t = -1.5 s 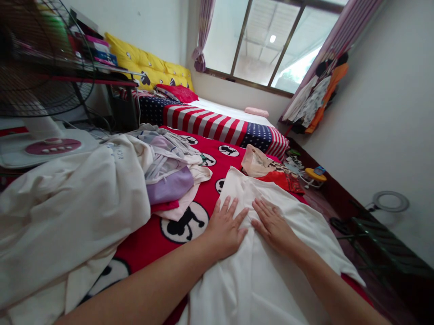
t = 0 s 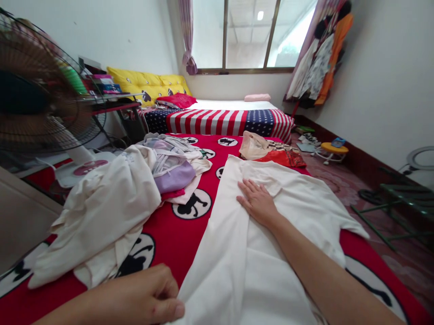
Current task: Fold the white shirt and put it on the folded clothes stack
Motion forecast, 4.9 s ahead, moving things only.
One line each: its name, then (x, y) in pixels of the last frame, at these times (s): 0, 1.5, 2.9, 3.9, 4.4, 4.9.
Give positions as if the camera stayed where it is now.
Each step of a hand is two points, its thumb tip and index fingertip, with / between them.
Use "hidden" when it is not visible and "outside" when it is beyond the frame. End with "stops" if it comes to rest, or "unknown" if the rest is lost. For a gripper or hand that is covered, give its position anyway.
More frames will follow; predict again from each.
white T-shirt with pink print: (261, 244) (266, 234) (260, 237) (262, 240) (253, 234) (248, 220)
left hand: (188, 310)/outside (257, 196)/(258, 181) (261, 200)/(257, 182) (261, 195)/(280, 189) (259, 170)/(263, 164) (237, 162)/(239, 168)
right hand: (238, 196)/(239, 184) (267, 181)/(266, 172) (301, 198)/(302, 197) unknown

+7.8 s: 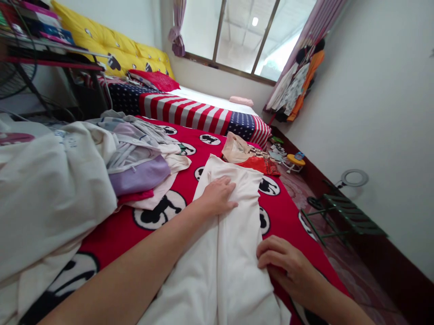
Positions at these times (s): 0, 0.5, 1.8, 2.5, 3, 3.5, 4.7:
white T-shirt with pink print: (224, 237) (224, 238) (226, 237) (225, 234) (223, 244) (220, 261) (233, 198)
left hand: (237, 204)/(237, 191) (243, 217)/(236, 186) (244, 219)/(236, 186) (228, 192)/(229, 185) (228, 193)/(229, 184) (192, 224)/(207, 218) (218, 183)/(210, 177)
right hand: (270, 263)/(264, 272) (278, 265)/(269, 274) (242, 188)/(240, 180) (241, 188)/(244, 177) (247, 205)/(246, 191) (281, 297)/(252, 279) (262, 202)/(263, 193)

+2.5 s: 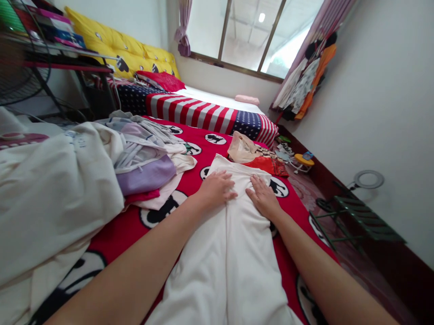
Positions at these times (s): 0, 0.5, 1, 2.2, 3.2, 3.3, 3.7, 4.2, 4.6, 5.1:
white T-shirt with pink print: (231, 237) (229, 246) (227, 265) (240, 200) (242, 204) (242, 204) (249, 223) (237, 247) (235, 243) (231, 240)
left hand: (234, 193)/(236, 186) (234, 195)/(235, 185) (198, 226)/(213, 220) (225, 185)/(216, 178) (202, 236)/(211, 198) (201, 226)/(210, 198) (181, 234)/(191, 212) (214, 211)/(224, 214) (215, 204)/(215, 206) (221, 186)/(224, 182)
right hand: (248, 189)/(250, 178) (254, 207)/(253, 193) (292, 307)/(261, 286) (271, 205)/(271, 195) (273, 244)/(269, 220) (270, 248)/(267, 221) (307, 276)/(296, 251) (291, 230)/(285, 222) (276, 236)/(277, 237) (282, 211)/(281, 208)

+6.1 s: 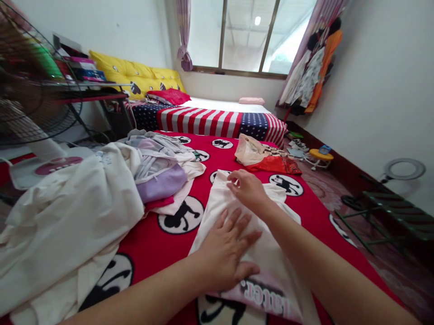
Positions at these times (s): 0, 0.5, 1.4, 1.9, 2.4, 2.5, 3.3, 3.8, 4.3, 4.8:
white T-shirt with pink print: (261, 248) (253, 244) (252, 233) (262, 245) (252, 242) (253, 241) (244, 240) (246, 241) stops
left hand: (263, 274)/(263, 232) (265, 280)/(260, 223) (278, 287)/(276, 255) (286, 248)/(289, 227) (280, 197)/(270, 195) (283, 197)/(271, 195) (239, 192)/(239, 186) (260, 195)/(263, 194) (264, 187)/(265, 183) (259, 192)/(260, 188)
right hand: (231, 184)/(229, 180) (220, 171)/(218, 172) (302, 211)/(301, 211) (292, 200)/(289, 201) (287, 213)/(291, 215) (283, 222)/(288, 224) (287, 205)/(290, 199) (283, 208)/(286, 195) (284, 208)/(290, 200) (291, 209)/(287, 207)

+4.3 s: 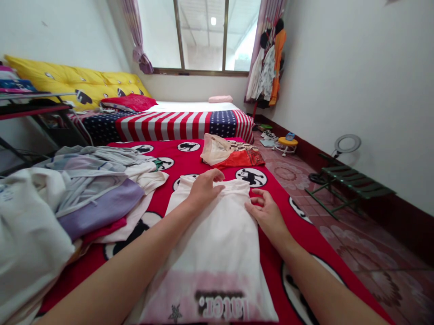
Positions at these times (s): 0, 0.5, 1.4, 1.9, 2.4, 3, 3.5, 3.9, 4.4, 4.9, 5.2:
white T-shirt with pink print: (214, 246) (211, 246) (210, 228) (193, 168) (217, 216) (218, 216) (213, 219) (216, 219) (217, 225) (217, 225) (221, 224)
left hand: (225, 185)/(226, 180) (219, 191)/(221, 187) (168, 212)/(169, 197) (139, 202)/(148, 189) (113, 200)/(136, 191) (159, 268)/(152, 255) (140, 263)/(148, 251) (150, 267)/(139, 268) (209, 201)/(215, 193) (209, 193)/(209, 181) (207, 192)/(201, 179)
right hand: (244, 202)/(251, 193) (249, 203)/(246, 201) (201, 294)/(187, 266) (191, 137)/(191, 151) (256, 184)/(251, 191) (240, 254)/(239, 251) (251, 244)/(249, 250) (253, 260)/(254, 263) (249, 256)/(252, 262) (239, 223)/(232, 219) (223, 201)/(229, 184)

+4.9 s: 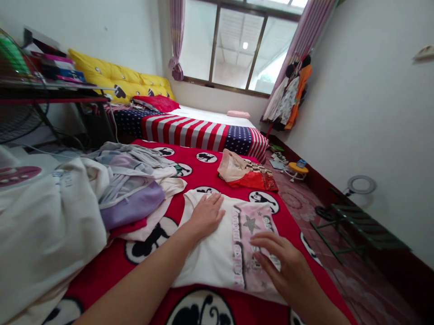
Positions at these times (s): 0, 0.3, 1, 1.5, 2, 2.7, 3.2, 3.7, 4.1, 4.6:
white T-shirt with pink print: (225, 244) (227, 243) (226, 245) (226, 244) (226, 242) (235, 235) (230, 158) (247, 170) stops
left hand: (223, 211)/(224, 198) (222, 209)/(216, 194) (217, 210)/(214, 195) (197, 200)/(203, 195) (197, 197)/(202, 192) (197, 195)/(201, 189) (196, 192)/(198, 185) (195, 194)/(198, 186) (195, 195)/(200, 189) (200, 200)/(202, 195)
right hand: (255, 251)/(248, 245) (236, 221)/(243, 205) (247, 219)/(254, 205) (254, 217)/(259, 206) (263, 227)/(272, 233) (265, 207)/(267, 195) (238, 119)/(238, 122) (273, 161)/(282, 158) (234, 191)/(237, 185) (201, 227)/(205, 222)

